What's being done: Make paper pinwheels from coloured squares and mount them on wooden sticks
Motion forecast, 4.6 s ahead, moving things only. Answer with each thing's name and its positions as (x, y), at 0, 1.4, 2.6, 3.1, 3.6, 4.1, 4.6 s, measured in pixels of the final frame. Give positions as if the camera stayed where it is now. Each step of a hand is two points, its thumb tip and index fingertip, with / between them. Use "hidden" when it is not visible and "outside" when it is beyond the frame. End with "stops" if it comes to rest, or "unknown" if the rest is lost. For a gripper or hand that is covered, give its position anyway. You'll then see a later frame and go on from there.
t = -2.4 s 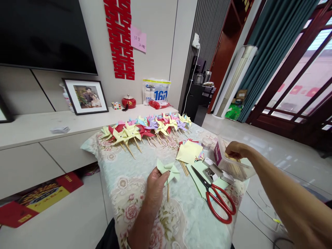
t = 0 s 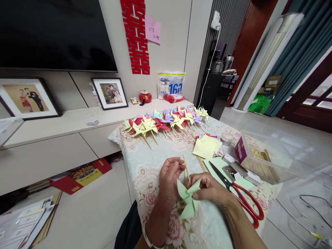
light green paper pinwheel: (189, 196) (204, 185) (206, 186) (207, 185) (205, 183) (206, 182) (198, 166)
left hand: (178, 161)/(179, 161) (193, 171)/(193, 171) (194, 174)/(193, 176) (194, 174)/(194, 177) (193, 175)/(194, 178) (194, 177)/(197, 178) (196, 177)/(196, 175)
right hand: (194, 199)/(191, 193) (199, 177)/(197, 179) (203, 176)/(198, 180) (204, 175)/(199, 180) (201, 177)/(197, 175) (204, 174)/(199, 176) (201, 168)/(199, 165)

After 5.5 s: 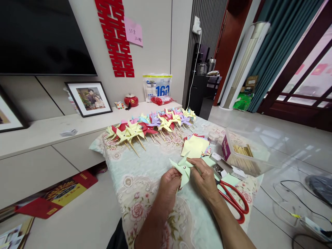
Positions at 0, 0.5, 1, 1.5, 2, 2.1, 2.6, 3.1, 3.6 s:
light green paper pinwheel: (183, 167) (184, 166) (192, 167) (179, 164) stops
wooden pinwheel handle stick: hidden hidden hidden (177, 187) (176, 192) stops
left hand: (185, 180)/(186, 172) (184, 180)/(184, 172) (184, 186)/(191, 177) (183, 176)/(181, 168) (181, 174)/(178, 164) (181, 174)/(178, 164) (181, 175)/(177, 165) stops
right hand: (193, 166)/(186, 161) (193, 166)/(189, 158) (192, 166)/(193, 167) (195, 165)/(193, 163) (186, 169)/(181, 164) (186, 170)/(181, 164) (186, 169)/(182, 165) (186, 169)/(182, 165) (186, 170)/(186, 166)

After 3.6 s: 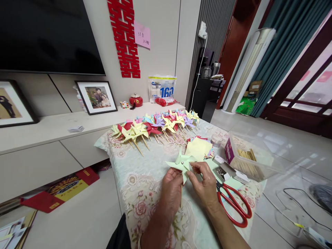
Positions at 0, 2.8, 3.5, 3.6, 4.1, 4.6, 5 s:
light green paper pinwheel: (182, 163) (192, 116) stops
wooden pinwheel handle stick: (182, 194) (197, 126) hidden hidden hidden hidden hidden
thin wooden stick: hidden (176, 175) (176, 170) (177, 171) (178, 179) (180, 185) (182, 186)
red-handled scissors: (223, 190) hidden (221, 188) (221, 188) (221, 199) (220, 215) (223, 220)
left hand: (188, 176)/(184, 166) (174, 165)/(171, 163) (175, 174)/(175, 173) (174, 173)/(174, 174) (178, 183)/(178, 180) (180, 183)/(178, 188) (185, 186)/(182, 190)
right hand: (190, 170)/(190, 166) (197, 124)/(198, 122) (234, 199)/(233, 200) (235, 207)/(234, 202) (243, 222)/(238, 218) (223, 247)/(229, 244) (227, 243)/(225, 236)

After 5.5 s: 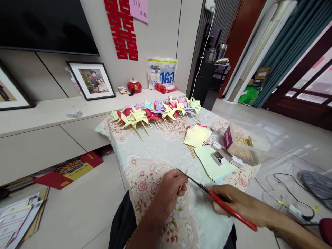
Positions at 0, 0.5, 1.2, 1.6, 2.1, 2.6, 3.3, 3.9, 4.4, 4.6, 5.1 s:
thin wooden stick: (183, 181) (185, 176) (185, 174) (184, 177) (182, 180) (180, 184) (186, 177) (190, 183) (189, 179) stops
red-handled scissors: (210, 192) (205, 186) (204, 184) (205, 184) (205, 185) (207, 177) (204, 176) (203, 169) (207, 167) (205, 166) (203, 164)
left hand: (189, 179)/(187, 180) (187, 179)/(187, 179) (189, 175)/(187, 178) (189, 174)/(187, 180) (188, 175)/(187, 179) (187, 169)/(183, 166) (184, 168)/(178, 166) (188, 181)/(195, 185) (189, 179)/(189, 185) (191, 180)/(190, 186) (195, 179)/(193, 186)
right hand: (212, 211)/(223, 208) (210, 203)/(219, 199) (215, 203)/(213, 197) (216, 203)/(214, 197) (217, 202)/(214, 199) (200, 191)/(204, 190) (191, 191)/(199, 185) (193, 181)/(198, 177) (195, 178)/(199, 172) (193, 177)/(198, 172) (190, 176)/(196, 170)

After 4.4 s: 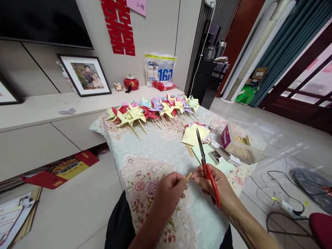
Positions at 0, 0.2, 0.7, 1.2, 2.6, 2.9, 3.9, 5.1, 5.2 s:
thin wooden stick: (187, 178) (190, 178) (189, 180) (188, 178) (174, 168) (179, 159) (178, 157) (167, 152) (166, 152)
red-handled scissors: (205, 167) (204, 166) (202, 164) (201, 164) (189, 197) stops
left hand: (187, 179)/(187, 185) (189, 180)/(188, 185) (193, 179)/(191, 186) (191, 180)/(188, 185) (174, 162)/(171, 163) (179, 153)/(176, 155) (177, 153)/(174, 153) (168, 148)/(164, 151) (167, 148)/(164, 150)
right hand: (193, 178)/(197, 172) (191, 177)/(196, 172) (188, 176)/(194, 170) (188, 175)/(194, 170) (202, 211)/(198, 204) (197, 172)/(194, 177) (190, 172)/(193, 177) (188, 169)/(190, 173) (190, 173)/(190, 175)

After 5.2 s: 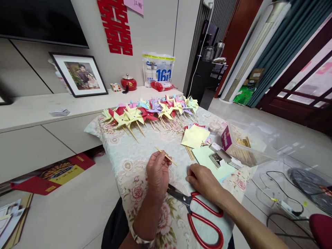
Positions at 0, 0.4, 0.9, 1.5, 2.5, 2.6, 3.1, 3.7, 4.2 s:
thin wooden stick: (166, 156) (168, 157) (167, 157) (170, 158) (173, 158) (173, 157) (180, 161) stops
left hand: (167, 152)/(163, 154) (168, 152)/(164, 155) (168, 153)/(164, 155) (171, 154)/(166, 155) (174, 154)/(170, 155) (174, 153)/(170, 155) (182, 156)/(179, 159) (182, 155)/(179, 157) (180, 153)/(172, 147)
right hand: (191, 177)/(191, 180) (184, 168)/(182, 170) (184, 170)/(183, 172) (193, 177)/(192, 175) (219, 167)/(219, 171) (219, 168)/(219, 172) (233, 134)/(232, 139) (216, 123)/(217, 120) (217, 120)/(216, 121)

